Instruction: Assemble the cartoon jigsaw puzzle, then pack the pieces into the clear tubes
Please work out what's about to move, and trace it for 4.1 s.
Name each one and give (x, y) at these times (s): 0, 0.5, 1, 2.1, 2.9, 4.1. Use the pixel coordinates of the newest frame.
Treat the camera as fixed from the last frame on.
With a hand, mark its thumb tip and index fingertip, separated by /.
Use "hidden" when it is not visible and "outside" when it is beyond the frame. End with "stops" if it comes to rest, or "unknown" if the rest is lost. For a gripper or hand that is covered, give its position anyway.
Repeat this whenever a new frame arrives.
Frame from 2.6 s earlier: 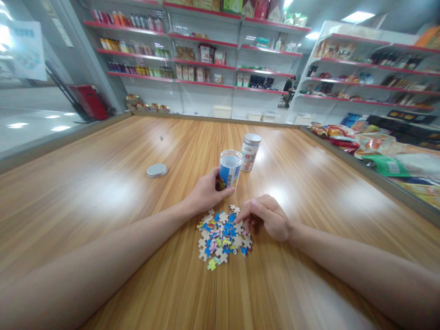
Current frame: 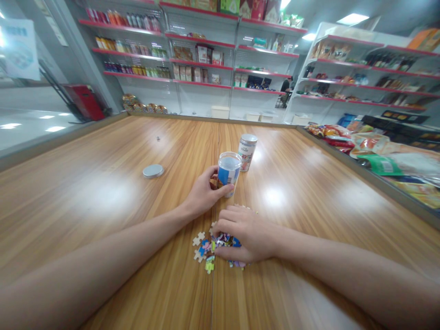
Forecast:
clear tube with blue label: (228, 174) (230, 175) (231, 176) (235, 180) (234, 184) (229, 172)
handful of colorful jigsaw pieces: (225, 240) (224, 242) (249, 173) (242, 151) hidden hidden
left hand: (233, 185)/(227, 175) (234, 187)/(227, 173) (236, 188)/(229, 175) (239, 194)/(233, 181) (239, 194)/(233, 182) (233, 188)/(227, 174)
right hand: (214, 256)/(216, 238) (220, 240)/(231, 239) (240, 169)/(251, 183) (234, 149)/(244, 160) (217, 146)/(231, 160) (240, 313)/(201, 232)

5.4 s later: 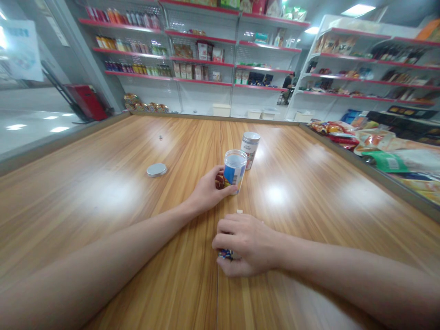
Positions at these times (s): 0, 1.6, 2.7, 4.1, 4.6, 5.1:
pile of colorful jigsaw pieces: (227, 252) (225, 216) (222, 209) (232, 227) (224, 210) (223, 209)
small bunch of jigsaw pieces: hidden (247, 243) (231, 230) (251, 255) (240, 247) (248, 240)
left hand: (237, 188)/(231, 176) (239, 187)/(234, 203) (235, 182)/(223, 196) (249, 208)/(247, 223) (241, 197)/(236, 207) (240, 193)/(234, 204)
right hand: (221, 259)/(222, 251) (233, 208)/(236, 204) (222, 260)/(210, 238) (239, 205)/(238, 207) (237, 261)/(245, 225) (249, 262)/(235, 224)

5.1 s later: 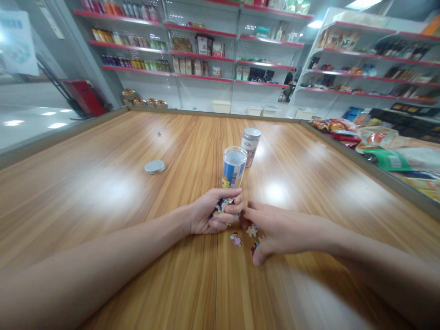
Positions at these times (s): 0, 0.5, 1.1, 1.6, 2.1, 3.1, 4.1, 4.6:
pile of colorful jigsaw pieces: (223, 207) (216, 199) (216, 198) (215, 197) (214, 195) (218, 198) (223, 197) (223, 197)
small bunch of jigsaw pieces: (247, 238) (238, 231) (236, 225) (239, 225) (236, 233) hidden (244, 247) (244, 247)
left hand: (240, 191)/(234, 202) (231, 182)/(224, 195) (230, 182)/(225, 192) (229, 180)/(224, 192) (227, 179)/(222, 191) (233, 183)/(227, 193) (236, 182)/(236, 193) (235, 184)/(235, 193)
right hand: (249, 260)/(234, 222) (232, 249)/(231, 203) (226, 234)/(226, 216) (227, 230)/(228, 220) (231, 264)/(227, 230) (235, 237)/(242, 236) (233, 226)/(240, 231) (236, 215)/(247, 220)

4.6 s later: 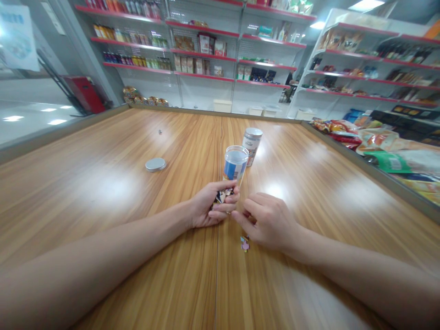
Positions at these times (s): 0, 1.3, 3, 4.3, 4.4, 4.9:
small bunch of jigsaw pieces: (245, 244) (243, 238) (240, 249) (246, 232) (246, 233) (237, 234)
right hand: (236, 213)/(248, 219) (228, 240)/(244, 229) (243, 199)/(237, 201) (253, 235)/(241, 231) (253, 234)/(240, 233) (242, 242)/(238, 236)

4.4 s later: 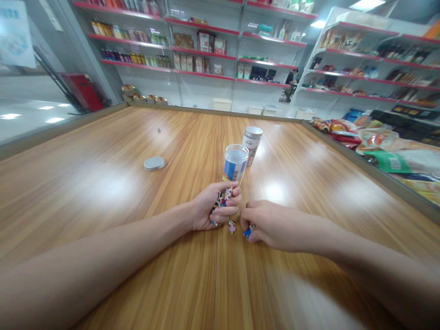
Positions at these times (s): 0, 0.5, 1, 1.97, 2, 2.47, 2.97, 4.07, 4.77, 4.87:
clear tube with blue label: (235, 165) (235, 165) (235, 165) (235, 165) (235, 165) (235, 165) (235, 165) (235, 165) (226, 183) (227, 187)
pile of colorful jigsaw pieces: (222, 201) (221, 199) (219, 198) (220, 198) (220, 198) (219, 196) (220, 196) (226, 205) (228, 127) (238, 139)
small bunch of jigsaw pieces: (245, 233) (237, 234) (238, 235) (238, 238) (237, 238) (227, 225) (220, 233) hidden hidden hidden
left hand: (238, 184)/(232, 194) (235, 183)/(231, 193) (234, 182)/(230, 191) (234, 182)/(231, 192) (234, 182)/(231, 192) (234, 181)/(230, 191) (234, 182)/(231, 191) (240, 188)/(238, 199) (239, 97)/(235, 117) (248, 110)/(243, 127)
right hand: (253, 234)/(240, 232) (242, 241)/(238, 236) (241, 246)/(236, 234) (241, 242)/(244, 236) (242, 242)/(243, 236) (242, 228)/(231, 230) (234, 233)/(227, 239) (252, 195)/(242, 177) (223, 203)/(224, 184) (223, 205)/(224, 185)

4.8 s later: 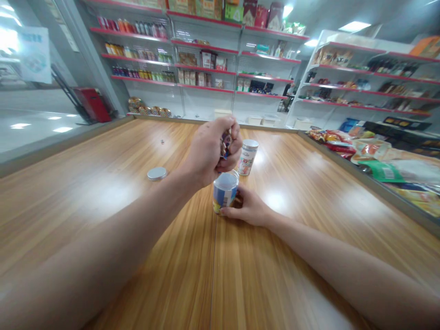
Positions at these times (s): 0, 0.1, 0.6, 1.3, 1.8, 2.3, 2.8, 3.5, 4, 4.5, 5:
clear tube with blue label: (225, 192) (226, 196) (225, 198) (226, 198) (226, 199) stops
pile of colorful jigsaw pieces: (225, 144) (234, 154) (233, 156) (233, 165) (236, 167) (240, 169) (239, 168) (238, 169) (238, 170) (238, 163) (237, 163)
left hand: (234, 119)/(231, 136) (243, 128)/(239, 144) (242, 134)/(236, 151) (246, 148)/(241, 163) (249, 154)/(243, 171) (252, 159)/(245, 175) (253, 152)/(246, 174) (255, 145)/(245, 172) (254, 146)/(248, 172) (251, 146)/(252, 169) (250, 146)/(256, 166)

